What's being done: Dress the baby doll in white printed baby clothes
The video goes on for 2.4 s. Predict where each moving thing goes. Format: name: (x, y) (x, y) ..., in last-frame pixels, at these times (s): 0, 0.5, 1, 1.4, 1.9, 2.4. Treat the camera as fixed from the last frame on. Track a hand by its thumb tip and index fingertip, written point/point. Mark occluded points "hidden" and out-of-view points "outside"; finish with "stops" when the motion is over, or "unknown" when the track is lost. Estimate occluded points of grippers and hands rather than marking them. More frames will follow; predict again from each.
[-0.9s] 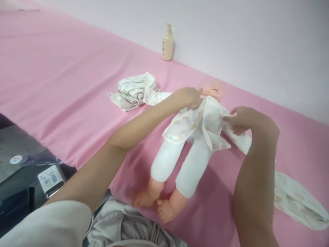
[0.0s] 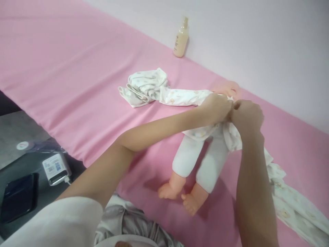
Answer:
white printed baby shirt: (213, 122) (208, 111) (212, 103) (216, 116) stops
left hand: (231, 116)/(224, 107) (204, 91)/(199, 93) (209, 118)/(208, 121) (213, 142)/(211, 138) outside unknown
right hand: (231, 108)/(230, 114) (265, 100)/(262, 99) (228, 109)/(224, 103) (290, 156)/(291, 149) (305, 236)/(304, 220) unknown

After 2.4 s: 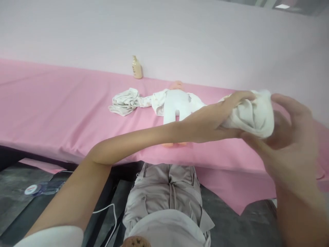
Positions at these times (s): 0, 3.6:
white printed baby pants: (250, 115) (195, 131)
left hand: (250, 136)/(252, 102) (186, 102)/(189, 100)
right hand: (238, 135)/(266, 98) (211, 100)/(214, 93)

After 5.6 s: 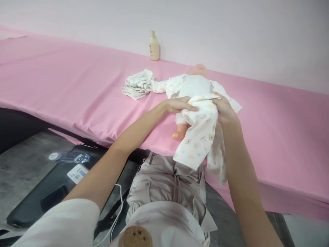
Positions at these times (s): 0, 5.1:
baby doll: (196, 93) (189, 78)
right hand: (205, 99)/(208, 97) (193, 69)/(193, 64)

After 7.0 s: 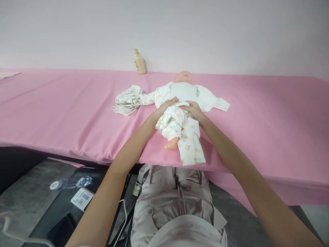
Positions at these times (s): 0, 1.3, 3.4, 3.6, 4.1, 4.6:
white printed baby pants: (181, 129) (181, 130) (176, 120) stops
left hand: (181, 101)/(180, 104) (180, 110)/(181, 109) (176, 107)/(178, 105) (178, 106)/(179, 105) (175, 112)/(177, 105) (179, 113)/(182, 106)

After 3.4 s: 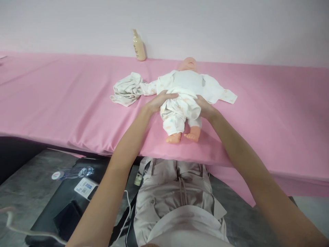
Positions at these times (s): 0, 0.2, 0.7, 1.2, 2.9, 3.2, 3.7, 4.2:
white printed baby pants: (179, 112) (178, 113) (177, 110) (179, 110) (179, 112) (180, 109) (178, 110) (192, 117)
left hand: (181, 97)/(182, 95) (183, 96)/(183, 94) (180, 102)/(181, 95) (185, 104)/(187, 96) (188, 96)/(179, 104) (185, 94)/(179, 102) (184, 91)/(183, 98) (197, 115)/(189, 114)

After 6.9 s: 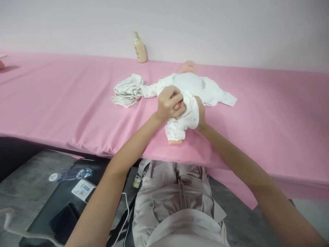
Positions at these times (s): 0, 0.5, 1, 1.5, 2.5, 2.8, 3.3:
white printed baby pants: (185, 115) (187, 114) (189, 114) (190, 115) (193, 118) (194, 111) (190, 110)
left hand: (187, 103)/(180, 101) (189, 110)/(179, 98) (193, 104)/(179, 93) (198, 118)/(193, 92) (207, 118)/(198, 111) (209, 134)/(203, 137) (218, 145)/(215, 140)
right hand: (180, 107)/(185, 106) (200, 94)/(192, 103) (201, 94)/(199, 100) (201, 97)/(203, 97) (205, 100)/(205, 100) (205, 95)/(205, 92) (187, 99)/(193, 99)

